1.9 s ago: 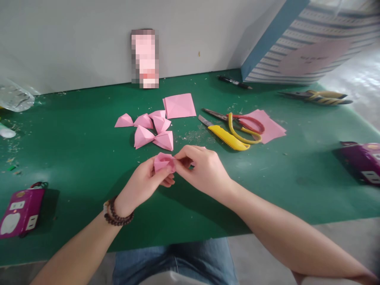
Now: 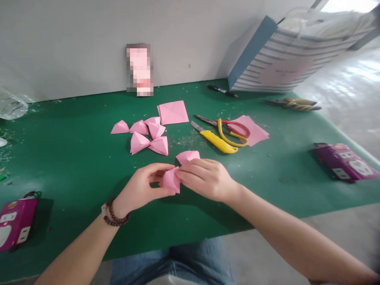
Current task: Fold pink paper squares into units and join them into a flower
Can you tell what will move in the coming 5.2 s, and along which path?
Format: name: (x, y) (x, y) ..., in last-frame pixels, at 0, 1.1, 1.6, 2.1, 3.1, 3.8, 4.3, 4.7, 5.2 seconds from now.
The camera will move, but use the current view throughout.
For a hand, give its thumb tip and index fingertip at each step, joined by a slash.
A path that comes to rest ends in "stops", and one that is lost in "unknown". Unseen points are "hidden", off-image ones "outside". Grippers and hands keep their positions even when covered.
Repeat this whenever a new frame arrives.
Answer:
folded pink paper unit: (171, 180) (175, 168) (178, 167) (181, 159) (178, 153) stops
folded pink paper unit: (188, 158) (195, 158) (196, 158) (193, 153) (192, 153) (194, 146) (197, 149) stops
folded pink paper unit: (159, 146) (159, 146) (159, 146) (159, 146) (151, 145) (162, 161) (170, 166) (167, 172) (169, 176)
left hand: (177, 192)/(176, 167) (174, 178)/(175, 158) (178, 173)/(181, 160) (180, 165)/(182, 154) (152, 152)/(155, 142) (163, 165)/(163, 152) (163, 161)/(169, 161) (162, 167)/(167, 160) (159, 172)/(172, 163)
right hand: (182, 176)/(177, 174) (201, 162)/(195, 147) (201, 160)/(189, 151) (193, 147)/(192, 140) (182, 147)/(175, 142) (193, 142)/(194, 132) (180, 162)/(179, 153) (173, 165)/(176, 164) (172, 169)/(180, 167)

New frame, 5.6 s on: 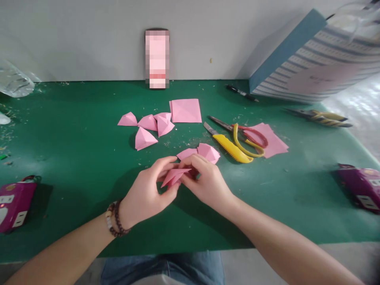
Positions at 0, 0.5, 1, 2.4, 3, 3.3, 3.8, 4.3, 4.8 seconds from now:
folded pink paper unit: (175, 176) (175, 184) (173, 180) (172, 183) (171, 176) (173, 175) (173, 189) (176, 198) (174, 179)
left hand: (177, 186)/(179, 160) (164, 179)/(180, 163) (163, 177)/(176, 162) (166, 179)/(173, 174) (165, 174)/(171, 167) (172, 176)/(176, 167) (172, 182)/(174, 170) (171, 186)/(177, 184) (169, 173)/(170, 177)
right hand: (183, 172)/(180, 170) (181, 178)/(176, 174) (182, 174)/(177, 173) (171, 174)/(173, 177) (174, 175)/(173, 173) (180, 175)/(179, 175) (176, 182)/(179, 182) (186, 185)/(178, 190) (181, 173)/(176, 170)

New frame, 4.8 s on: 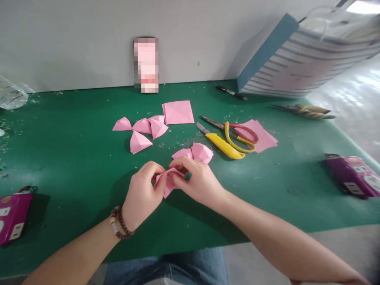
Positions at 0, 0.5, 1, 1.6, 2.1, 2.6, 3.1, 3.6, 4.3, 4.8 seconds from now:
folded pink paper unit: (169, 180) (170, 184) (170, 185) (171, 187) (172, 187) (171, 188) (171, 189) (170, 187) (172, 180) (174, 184)
right hand: (176, 173)/(172, 170) (176, 175)/(174, 175) (174, 173)/(172, 172) (172, 173)/(169, 173) (174, 174)/(176, 178) (181, 175)/(174, 179) (180, 174)/(174, 178) (177, 172)/(170, 178) (178, 172)/(176, 175) (181, 175)/(177, 179)

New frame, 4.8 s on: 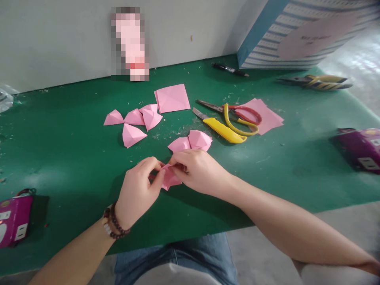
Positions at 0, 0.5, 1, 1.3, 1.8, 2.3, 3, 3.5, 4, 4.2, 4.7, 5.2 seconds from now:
left hand: (164, 169)/(164, 175) (160, 170)/(163, 177) (163, 171)/(160, 172) (160, 167)/(157, 163) (165, 168)/(164, 170) (166, 165)/(165, 167) (165, 165)/(164, 169) (163, 166)/(164, 171) (163, 167)/(164, 172) (162, 164)/(162, 168) (163, 166)/(165, 167) (167, 168)/(169, 171)
right hand: (177, 166)/(173, 170) (178, 168)/(172, 172) (170, 170)/(164, 166) (171, 166)/(171, 169) (175, 169)/(176, 173) (172, 167)/(173, 171) (172, 165)/(167, 167) (170, 164)/(168, 165) (170, 162)/(170, 169) (169, 166)/(169, 171) (170, 167)/(168, 169) (174, 169)/(173, 170)

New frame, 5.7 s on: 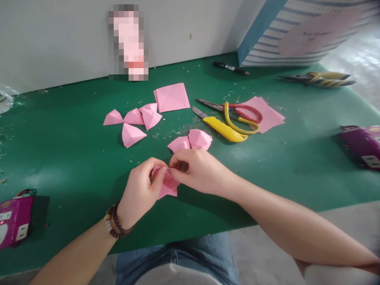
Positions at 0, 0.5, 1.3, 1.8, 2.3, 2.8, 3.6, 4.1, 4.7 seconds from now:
folded pink paper unit: (166, 181) (166, 181) (167, 182) (166, 180) (166, 182) (166, 181) (158, 167) (169, 171) (170, 176)
left hand: (163, 168)/(166, 170) (164, 169)/(166, 171) (164, 172)/(167, 172) (162, 168)/(165, 171) (163, 171)/(165, 174) (164, 170)/(166, 171) (156, 155)/(158, 156) (168, 167)/(166, 166) (167, 165)/(166, 167)
right hand: (175, 169)/(173, 173) (176, 169)/(172, 172) (176, 172)/(177, 176) (175, 172)/(175, 177) (176, 172)/(176, 177) (175, 170)/(176, 175) (169, 164)/(172, 163) (173, 160)/(173, 162) (176, 165)/(174, 169)

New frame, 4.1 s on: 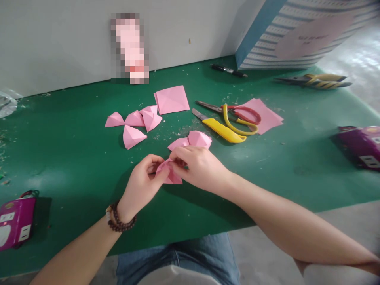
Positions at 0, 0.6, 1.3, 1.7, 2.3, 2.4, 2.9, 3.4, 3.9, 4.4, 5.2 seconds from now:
folded pink paper unit: (169, 172) (170, 177) (168, 180) (164, 173) (165, 177) (163, 176) (165, 179) (167, 180) (165, 180) stops
left hand: (169, 168)/(166, 167) (168, 166)/(166, 168) (166, 175)/(166, 170) (162, 170)/(161, 165) (165, 166)/(166, 168) (162, 166)/(164, 168) (163, 167)/(166, 170) (166, 169)/(168, 171) (163, 167)/(166, 169) stops
right hand: (173, 161)/(174, 163) (176, 166)/(174, 170) (173, 169)/(173, 175) (174, 167)/(171, 166) (174, 167)/(170, 169) (171, 167)/(167, 168) (171, 167)/(171, 170) (173, 167)/(173, 169) (173, 166)/(171, 170) (175, 165)/(174, 171) (174, 165)/(171, 169)

